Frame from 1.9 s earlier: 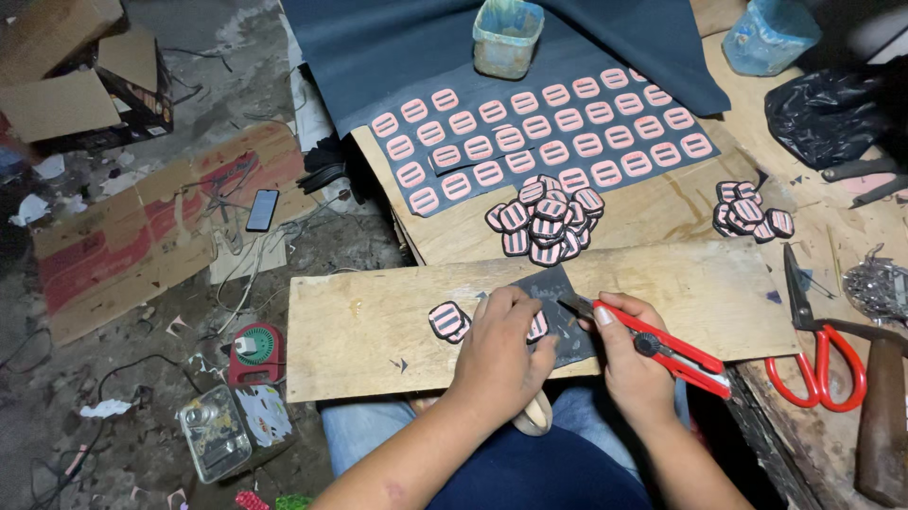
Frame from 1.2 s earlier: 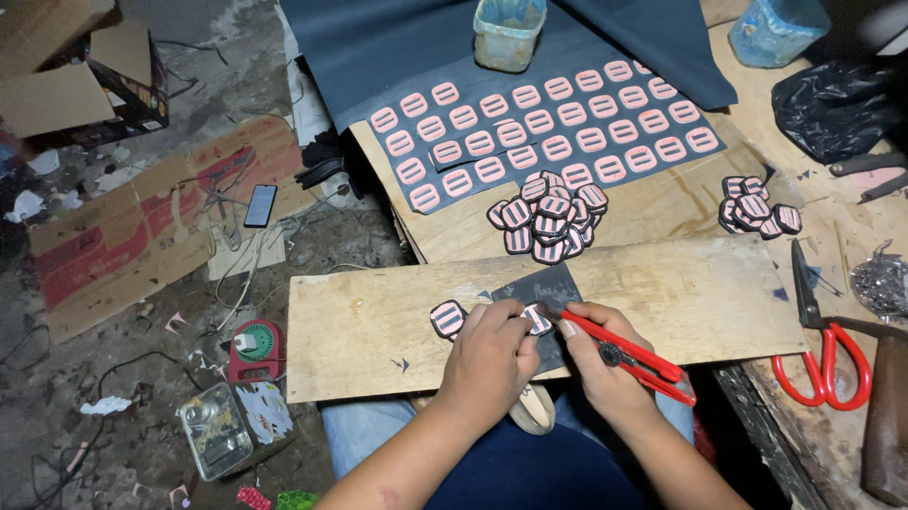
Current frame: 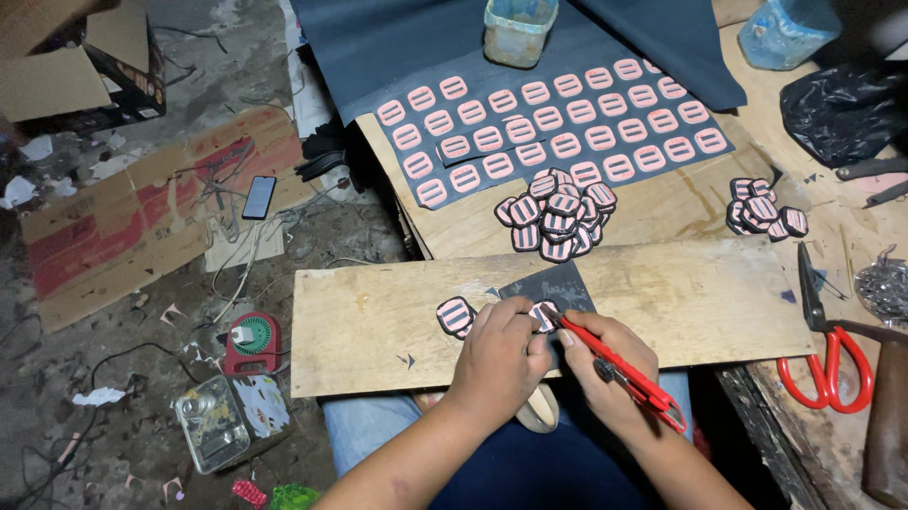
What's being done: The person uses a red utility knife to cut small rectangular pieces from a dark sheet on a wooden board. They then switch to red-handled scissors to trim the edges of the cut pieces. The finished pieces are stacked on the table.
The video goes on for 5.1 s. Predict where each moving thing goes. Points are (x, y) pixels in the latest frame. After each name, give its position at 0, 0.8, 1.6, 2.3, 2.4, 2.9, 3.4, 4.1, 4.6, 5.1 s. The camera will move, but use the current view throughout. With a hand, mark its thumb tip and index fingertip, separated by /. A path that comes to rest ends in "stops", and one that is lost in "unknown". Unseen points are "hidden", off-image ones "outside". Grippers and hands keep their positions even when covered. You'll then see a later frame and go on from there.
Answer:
red utility knife: (616, 368) (610, 379) (617, 383) (648, 373) (645, 370) (659, 367) (658, 364) (633, 357) (622, 356) (631, 364)
pink and black buckle piece: (455, 315) (455, 315) (455, 315) (477, 307) (480, 305) (497, 300) (541, 316) (552, 314) stops
left hand: (539, 341)/(537, 324) (540, 339)/(540, 317) (537, 317)/(530, 308) (491, 253)/(493, 234) (467, 296)/(468, 269) (514, 306)/(515, 292) (530, 345)/(536, 315) (545, 338)/(545, 315) stops
right hand: (566, 335)/(574, 316) (562, 348)/(568, 329) (569, 353)/(574, 335) (601, 339)/(599, 319) (602, 340)/(600, 319) (610, 332)/(607, 315) (611, 330)/(607, 314) (587, 324)/(589, 307) (575, 323)/(579, 306) (582, 338)/(583, 324)

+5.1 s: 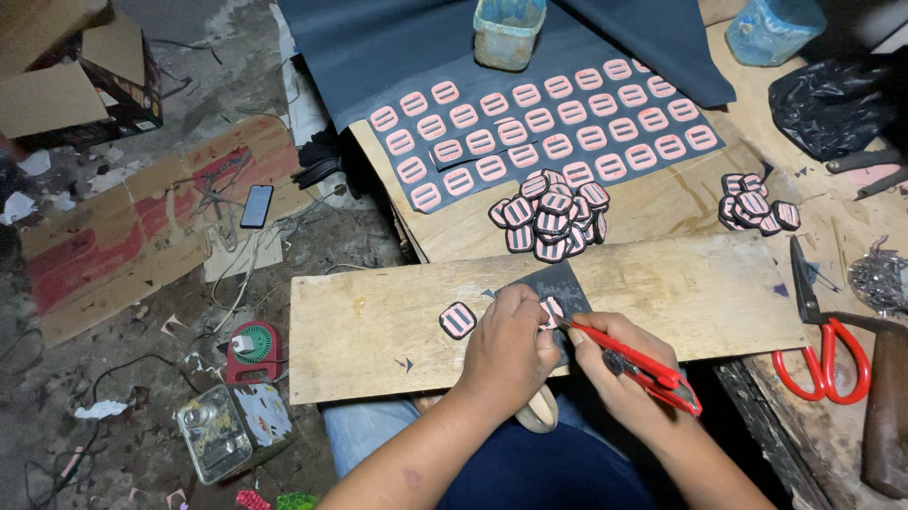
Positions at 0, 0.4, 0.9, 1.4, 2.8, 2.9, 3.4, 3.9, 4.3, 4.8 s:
red utility knife: (627, 361) (619, 362) (602, 381) (620, 383) (645, 374) (646, 374) (656, 368) (629, 352) (619, 346) (615, 352)
pink and black buckle piece: (457, 320) (457, 320) (457, 320) (457, 320) (460, 323) (460, 322) (533, 307) (539, 309) stops
left hand: (547, 339)/(542, 318) (543, 334)/(534, 305) (542, 335)/(535, 305) (541, 317)/(532, 298) (465, 331)/(461, 310) (466, 329)/(457, 312) (541, 308)/(534, 295) (532, 331)/(531, 314) stops
right hand: (578, 336)/(579, 322) (570, 332)/(573, 312) (557, 343)/(563, 325) (569, 348)/(576, 328) (602, 338)/(601, 316) (602, 338)/(602, 315) (612, 335)/(609, 313) (582, 320)/(583, 301) (567, 319)/(570, 299) (565, 324)/(566, 309)

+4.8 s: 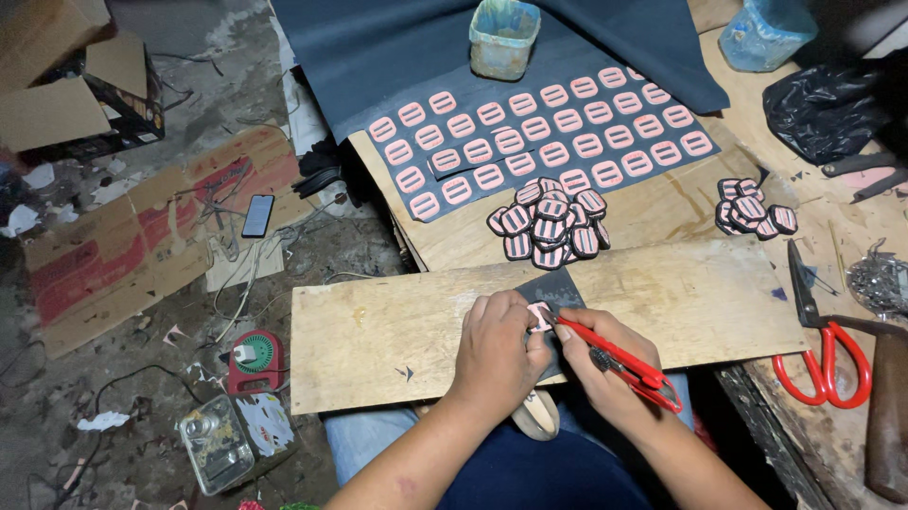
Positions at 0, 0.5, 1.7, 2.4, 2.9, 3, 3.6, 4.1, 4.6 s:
red utility knife: (614, 358) (625, 364) (606, 379) (626, 385) (641, 341) (634, 342) (615, 359) (605, 362) (626, 340)
bunch of pink and black buckle pieces: (748, 210) (748, 210) (748, 210) (748, 210) (748, 210) (748, 210) (748, 210) (731, 215) (637, 201)
left hand: (535, 338)/(532, 322) (536, 335)/(532, 323) (535, 338)/(537, 321) (531, 322)/(529, 301) (575, 216)/(583, 202) (599, 217)/(605, 204) (747, 226)/(738, 179) (732, 236)/(726, 202) (649, 221)/(626, 199)
right hand: (564, 331)/(565, 316) (573, 337)/(577, 319) (559, 351)/(564, 330) (576, 353)/(581, 331) (598, 313)/(590, 303) (592, 314)/(586, 302) (583, 315)/(580, 306) (567, 321)/(566, 308) (583, 313)/(571, 307)

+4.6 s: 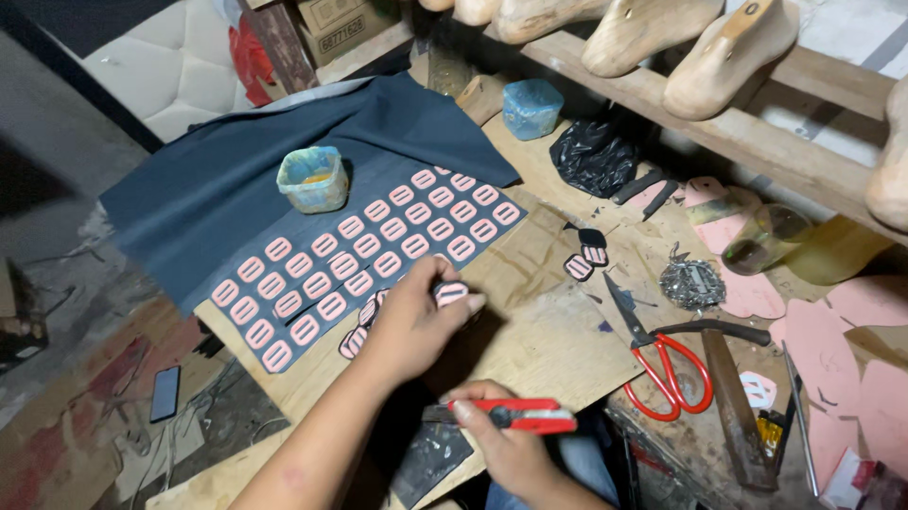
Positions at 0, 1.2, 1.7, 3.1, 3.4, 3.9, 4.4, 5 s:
red utility knife: (511, 415) (578, 239) (594, 223) (509, 403) (519, 420) (542, 414) (531, 429) (518, 416)
bunch of pink and black buckle pieces: (451, 295) (331, 469) (337, 469) (307, 483) stops
pink and black buckle piece: hidden hidden hidden outside outside (406, 453) (409, 444) (410, 443)
left hand: (471, 306)/(448, 293) (337, 461)/(325, 447) (344, 458)/(332, 443) outside outside/(371, 493) (416, 473)/(410, 462) (432, 466)/(414, 448) (421, 462)/(412, 446)
right hand: (462, 405)/(453, 401) (575, 268)/(580, 233) (598, 242)/(602, 218) (459, 429)/(454, 388) (473, 429)/(474, 394) (491, 412)/(489, 386) (482, 418)/(478, 389) (465, 409)/(461, 380)

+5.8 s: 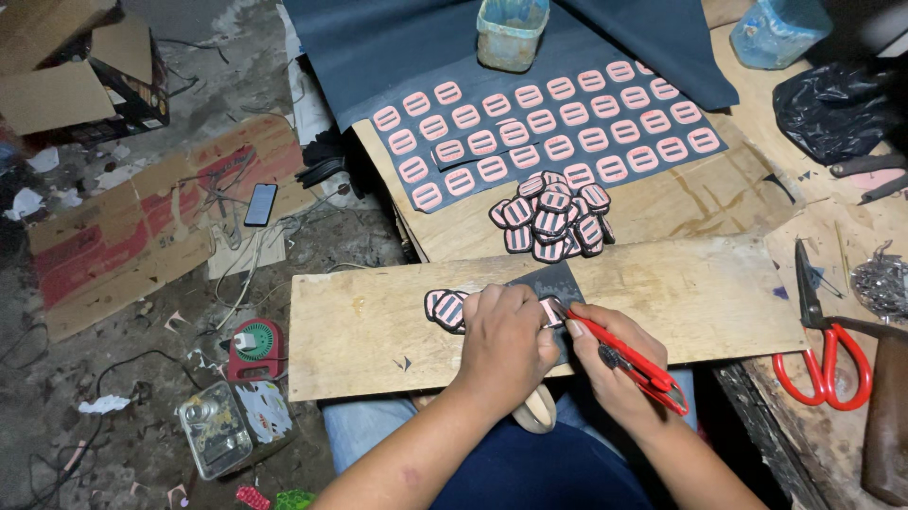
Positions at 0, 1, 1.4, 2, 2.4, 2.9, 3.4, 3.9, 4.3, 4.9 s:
red utility knife: (621, 357) (620, 369) (605, 376) (605, 392) (612, 396) (675, 372) (682, 372) (671, 362) (675, 352) (678, 352)
pink and black buckle piece: hidden hidden hidden hidden hidden hidden hidden (494, 303) (509, 291) (508, 299)
left hand: (547, 338)/(544, 320) (545, 340)/(542, 325) (547, 339)/(542, 324) (545, 335)/(542, 326) (547, 339)/(546, 330) (549, 337)/(548, 313) (554, 234)/(561, 208) (485, 322)/(490, 286) (501, 306)/(511, 289) (498, 303)/(505, 287)
right hand: (577, 326)/(579, 308) (572, 337)/(580, 316) (559, 338)/(570, 318) (562, 350)/(569, 332) (566, 356)/(575, 335) (628, 332)/(636, 313) (638, 336)/(639, 315) (626, 331)/(622, 312) (631, 323)/(626, 307) (635, 322)/(626, 306)

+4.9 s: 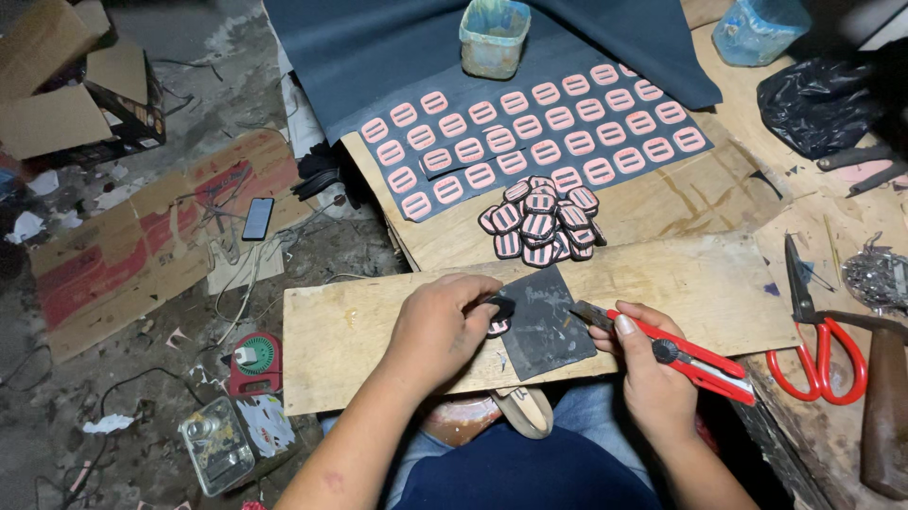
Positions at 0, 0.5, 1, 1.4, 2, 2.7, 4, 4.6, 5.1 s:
red utility knife: (672, 351) (663, 364) (622, 350) (614, 347) (622, 347) (588, 373) (645, 379) (644, 374) (637, 362)
pink and black buckle piece: (498, 306) (534, 311) (533, 312) (534, 313) (536, 311) (538, 309) (559, 239) (558, 232) (558, 232)
pink and black buckle piece: hidden hidden hidden hidden hidden hidden hidden (487, 330) (530, 315)
left hand: (490, 310)/(497, 293) (538, 340)/(537, 320) (530, 339)/(528, 322) (530, 338)/(528, 322) (531, 336)/(527, 324) (533, 337)/(529, 324) (537, 249)/(538, 233) (497, 336)/(491, 317) (533, 335)/(524, 317)
right hand: (628, 323)/(620, 307) (615, 332)/(617, 310) (573, 326)/(575, 305) (565, 322)/(566, 303) (567, 325)/(568, 310) (545, 341)/(552, 322) (604, 347)/(604, 324) (602, 339)/(601, 319) (591, 331)/(591, 310)

